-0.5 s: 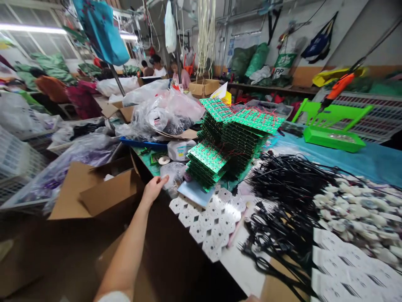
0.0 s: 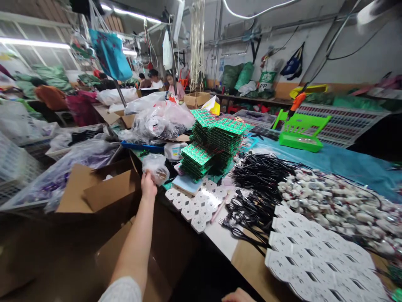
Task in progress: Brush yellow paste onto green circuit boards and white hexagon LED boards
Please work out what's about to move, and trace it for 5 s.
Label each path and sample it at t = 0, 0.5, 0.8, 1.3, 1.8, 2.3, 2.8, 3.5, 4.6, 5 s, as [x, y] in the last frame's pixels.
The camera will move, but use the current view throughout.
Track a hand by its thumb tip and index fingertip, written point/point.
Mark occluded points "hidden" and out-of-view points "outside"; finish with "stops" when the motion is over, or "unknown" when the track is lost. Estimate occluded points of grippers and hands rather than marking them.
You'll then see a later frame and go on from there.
clear plastic bag with tin of yellow paste: [155, 169] [231, 234] [258, 256] [253, 255] [252, 278] [245, 260] [245, 255] [244, 257] [241, 250] [240, 249]
pink toothbrush: [219, 209] [219, 209] [219, 209] [219, 209] [219, 209] [219, 209] [219, 209] [219, 209] [237, 183] [256, 247]
left hand: [150, 166]/[152, 167] [220, 220]/[219, 218] [242, 239]/[241, 237] [236, 250]/[242, 248] [234, 279]/[244, 281] [237, 249]/[228, 225] [224, 254]/[227, 242] [234, 272]/[231, 245] [227, 242]/[231, 241] [226, 248]/[234, 245]

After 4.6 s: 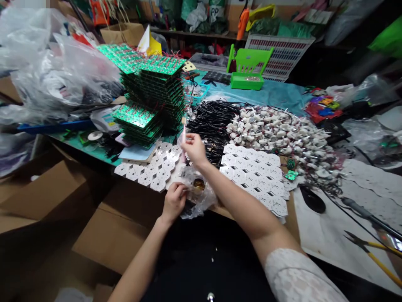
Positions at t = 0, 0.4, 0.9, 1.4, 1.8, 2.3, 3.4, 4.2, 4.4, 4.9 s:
pink toothbrush: [184, 138] [204, 185] [210, 187] [208, 187] [229, 190] [244, 190] [247, 182] [270, 201] [271, 193] [286, 197]
left hand: [185, 191]/[189, 189] [185, 196]/[191, 191] [197, 207]/[200, 198] [197, 205]/[199, 199] [200, 204]/[202, 200] [218, 203]/[219, 201] [221, 199]/[222, 199] [223, 198]/[225, 196] stops
right hand: [183, 146]/[186, 138] [211, 198]/[209, 186] [223, 195]/[214, 188] [220, 193]/[213, 189] [240, 193]/[232, 189] [260, 196]/[249, 190] [261, 188]/[249, 182] [289, 207]/[274, 200] [290, 201]/[275, 194] [307, 208]/[292, 200]

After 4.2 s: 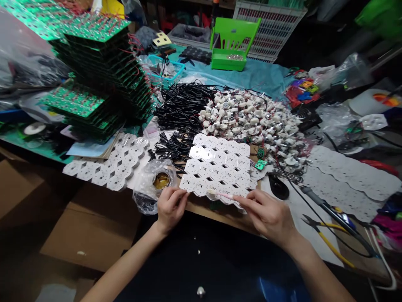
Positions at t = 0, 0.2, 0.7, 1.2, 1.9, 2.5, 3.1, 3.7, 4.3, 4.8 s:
pink toothbrush: [225, 198] [227, 189] [242, 192] [257, 195] [244, 188] [229, 175] [214, 168] [204, 157] [217, 157] [228, 156]
right hand: [246, 201]/[233, 194] [248, 196]/[235, 188] [264, 201]/[251, 193] [278, 207]/[267, 199] [264, 192]/[251, 186] [244, 178]/[235, 174] [228, 169]/[218, 165] [219, 158]/[210, 156] [230, 158]/[223, 157] [241, 161]/[235, 159]

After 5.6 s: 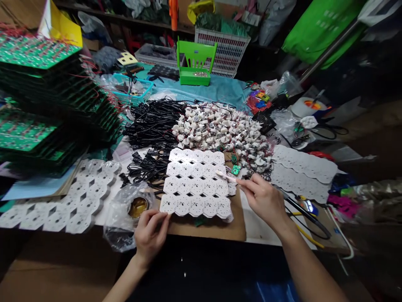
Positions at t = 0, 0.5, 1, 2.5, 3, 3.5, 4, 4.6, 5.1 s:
pink toothbrush: [231, 178] [226, 166] [213, 161] [180, 155] [176, 209] [222, 186] [234, 178] [188, 212] [175, 207]
white hexagon LED board panel: [196, 182] [196, 182] [196, 182] [196, 182] [196, 182] [196, 182] [195, 179] [195, 119] [183, 119]
left hand: [166, 216]/[166, 213] [166, 216]/[166, 214] [165, 217]/[166, 214] [167, 218]/[167, 215] [166, 216]/[156, 219] [166, 215]/[159, 204] [162, 212]/[153, 199] [160, 143]/[163, 132] [154, 144]/[148, 127]
right hand: [242, 183]/[236, 180] [234, 169]/[230, 168] [221, 165]/[217, 162] [188, 159]/[185, 158] [191, 213]/[182, 209] [229, 198]/[229, 199] [234, 193]/[232, 192] [206, 219]/[200, 212] [190, 209]/[186, 205]

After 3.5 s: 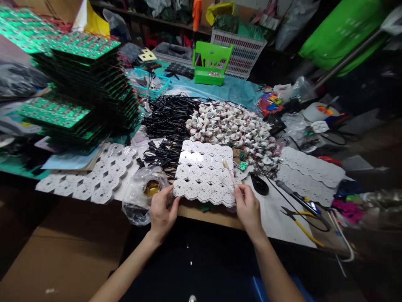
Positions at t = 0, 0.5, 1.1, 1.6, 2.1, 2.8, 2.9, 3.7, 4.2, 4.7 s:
pink toothbrush: [231, 176] [243, 170] [199, 194] [187, 190] [192, 181] [211, 196] [212, 197] [232, 197] [238, 187] [226, 185]
white hexagon LED board panel: [205, 172] [206, 169] [211, 113] [198, 113] [197, 117] stops
left hand: [178, 197]/[173, 186] [177, 190]/[169, 180] [181, 130]/[183, 121] [173, 132]/[169, 116] [174, 195]/[167, 182] [179, 194]/[173, 189] stops
right hand: [237, 187]/[237, 189] [243, 182]/[240, 183] [215, 202]/[210, 196] [201, 193]/[196, 190] [206, 185]/[200, 182] [226, 199]/[219, 195] [228, 200]/[222, 196] [250, 203]/[242, 200] [253, 194]/[247, 192] [241, 189]/[234, 186]

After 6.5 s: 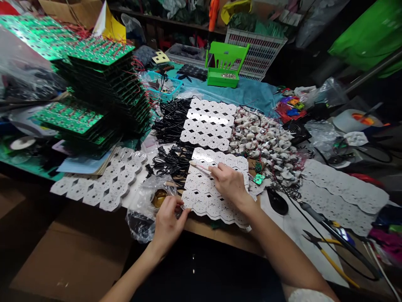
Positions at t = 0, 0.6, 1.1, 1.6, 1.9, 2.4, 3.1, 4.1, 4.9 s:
pink toothbrush: [204, 169] [217, 168] [229, 173] [241, 176] [250, 188] [247, 171] [234, 157] [203, 160] [257, 165]
left hand: [188, 207]/[184, 206] [188, 207]/[184, 206] [188, 207]/[184, 207] [188, 207]/[184, 207] [190, 207]/[184, 206] [189, 206]/[185, 200] [189, 206]/[188, 200] [188, 206]/[189, 201] [195, 212]/[196, 190]
right hand: [214, 171]/[211, 171] [229, 174]/[226, 173] [241, 179]/[238, 178] [253, 183]/[250, 183] [264, 197]/[258, 193] [256, 178]/[253, 178] [241, 166]/[238, 166] [212, 164]/[211, 164] [258, 175]/[258, 178]

